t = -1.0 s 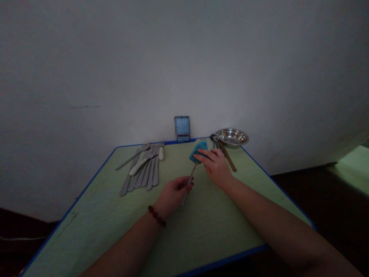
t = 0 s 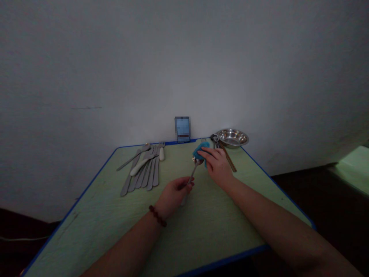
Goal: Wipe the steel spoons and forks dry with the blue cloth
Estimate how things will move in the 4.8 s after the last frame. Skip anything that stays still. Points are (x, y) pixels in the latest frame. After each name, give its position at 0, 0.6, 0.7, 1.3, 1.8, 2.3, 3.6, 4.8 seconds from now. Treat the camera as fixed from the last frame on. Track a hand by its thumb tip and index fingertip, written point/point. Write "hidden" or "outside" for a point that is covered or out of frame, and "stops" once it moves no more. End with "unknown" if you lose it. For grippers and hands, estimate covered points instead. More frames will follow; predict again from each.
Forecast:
right hand: (207, 159)/(198, 152) (207, 159)/(198, 151) (207, 159)/(198, 151) (205, 162)/(195, 155) (203, 163)/(192, 159) (202, 164)/(191, 160) (203, 164)/(192, 158) (206, 161)/(196, 154)

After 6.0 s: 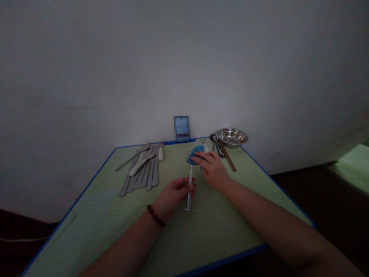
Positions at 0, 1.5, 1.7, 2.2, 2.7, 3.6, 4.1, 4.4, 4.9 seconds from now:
steel spoon: (191, 178) (187, 176) (187, 176) (186, 175) (186, 175) (185, 175) (183, 174) (182, 173) (180, 173)
blue cloth: (196, 155) (192, 159) (191, 160) (190, 161) (189, 162) (190, 162) (188, 163) (187, 164) (186, 167)
left hand: (195, 186)/(196, 182) (193, 182)/(194, 178) (192, 182)/(193, 176) (192, 180)/(191, 179) (193, 179)/(191, 179) (192, 181)/(190, 178) (190, 182)/(189, 176) (187, 180)/(188, 173) (178, 173)/(183, 172)
right hand: (202, 164)/(191, 158) (197, 168)/(186, 164) (196, 169)/(186, 165) (195, 170)/(185, 167) (193, 172)/(184, 169) (193, 172)/(184, 168) (192, 174)/(183, 171) (191, 176)/(181, 173) (190, 178)/(180, 176)

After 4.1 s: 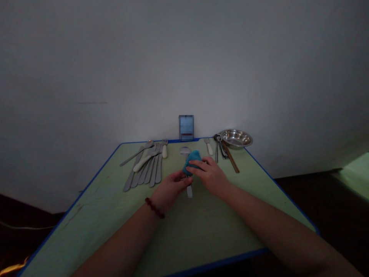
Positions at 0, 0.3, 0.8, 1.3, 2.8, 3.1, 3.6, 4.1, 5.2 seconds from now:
steel spoon: (187, 172) (186, 171) (184, 171) (181, 169) (175, 168) stops
blue cloth: (193, 162) (192, 163) (191, 166) (189, 168) (186, 173) stops
left hand: (194, 180)/(193, 174) (191, 178)/(192, 172) (182, 171)/(187, 170) (181, 171)/(185, 169) (177, 169)/(179, 167) (174, 168)/(176, 167) (178, 169)/(180, 169) (179, 169)/(181, 169) (175, 170)/(177, 162)
right hand: (196, 172)/(187, 169) (195, 174)/(185, 171) (194, 177)/(184, 174) (193, 179)/(183, 176) (191, 185)/(181, 185) stops

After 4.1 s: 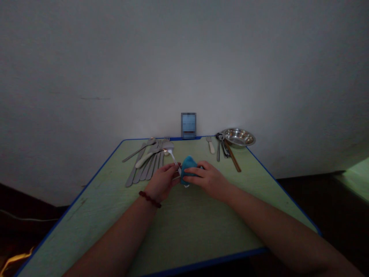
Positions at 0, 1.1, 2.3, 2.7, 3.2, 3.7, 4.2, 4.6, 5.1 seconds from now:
steel spoon: (176, 165) (174, 164) (186, 172) (189, 173) (190, 174) (193, 174) (190, 175) (190, 175) (188, 173)
blue cloth: (189, 169) (188, 169) (193, 162) (194, 161) (197, 159) (199, 156) (196, 159) (195, 160) (194, 161)
left hand: (181, 166)/(182, 165) (176, 167)/(179, 159) (189, 172)/(193, 169) (190, 174)/(193, 172) (191, 176)/(194, 172) (193, 178)/(197, 173) (193, 176)/(195, 174) (191, 174)/(194, 172) (186, 170)/(193, 167)
right hand: (192, 181)/(183, 179) (192, 182)/(183, 182) (199, 171)/(187, 167) (198, 171)/(188, 165) (200, 169)/(190, 162) (201, 167)/(192, 161) (197, 170)/(189, 164) (196, 172)/(188, 166) (195, 174)/(187, 168)

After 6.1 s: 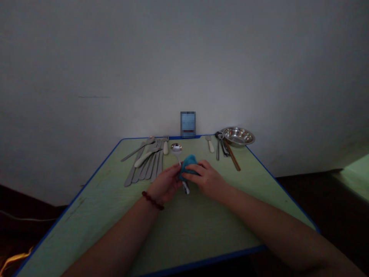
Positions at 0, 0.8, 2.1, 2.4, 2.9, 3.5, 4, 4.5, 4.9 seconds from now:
steel spoon: (181, 168) (177, 166) (176, 165) (177, 165) (183, 168) (187, 170) (190, 171) stops
blue cloth: (188, 167) (187, 169) (187, 170) (187, 169) (189, 167) (193, 162) (197, 158) (204, 151) (207, 159)
left hand: (183, 166)/(187, 164) (179, 167)/(182, 162) (178, 165)/(180, 162) (177, 163)/(180, 162) (183, 166)/(188, 164) (191, 175)/(194, 166) (194, 179)/(195, 167) stops
right hand: (192, 178)/(182, 175) (191, 182)/(181, 179) (190, 182)/(181, 180) (190, 182)/(181, 179) (193, 177)/(183, 174) (195, 174)/(186, 168) (199, 169)/(189, 163) (209, 160)/(197, 153) (208, 155)/(209, 144)

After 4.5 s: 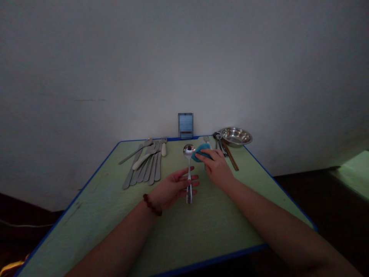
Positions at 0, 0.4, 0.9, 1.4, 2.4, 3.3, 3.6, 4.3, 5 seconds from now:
steel spoon: (189, 173) (189, 172) (192, 173) (195, 175) (198, 180) (201, 172) (201, 170) (199, 174) (198, 172)
blue cloth: (201, 152) (205, 160) (205, 159) (204, 158) (201, 162) (208, 156) (209, 153) (204, 160) (206, 157)
left hand: (194, 182)/(194, 169) (193, 181)/(194, 170) (196, 183)/(198, 174) (199, 186)/(200, 177) (200, 191)/(204, 186) (197, 189)/(197, 192) (197, 186)/(197, 190) (197, 187)/(198, 193) (196, 186)/(198, 185)
right hand: (206, 161)/(195, 155) (206, 156)/(206, 145) (207, 153)/(205, 152) (209, 150)/(204, 149) (199, 161)/(198, 160) (206, 154)/(205, 152) (207, 153)/(207, 150) (201, 156)/(202, 157) (204, 155)/(205, 153)

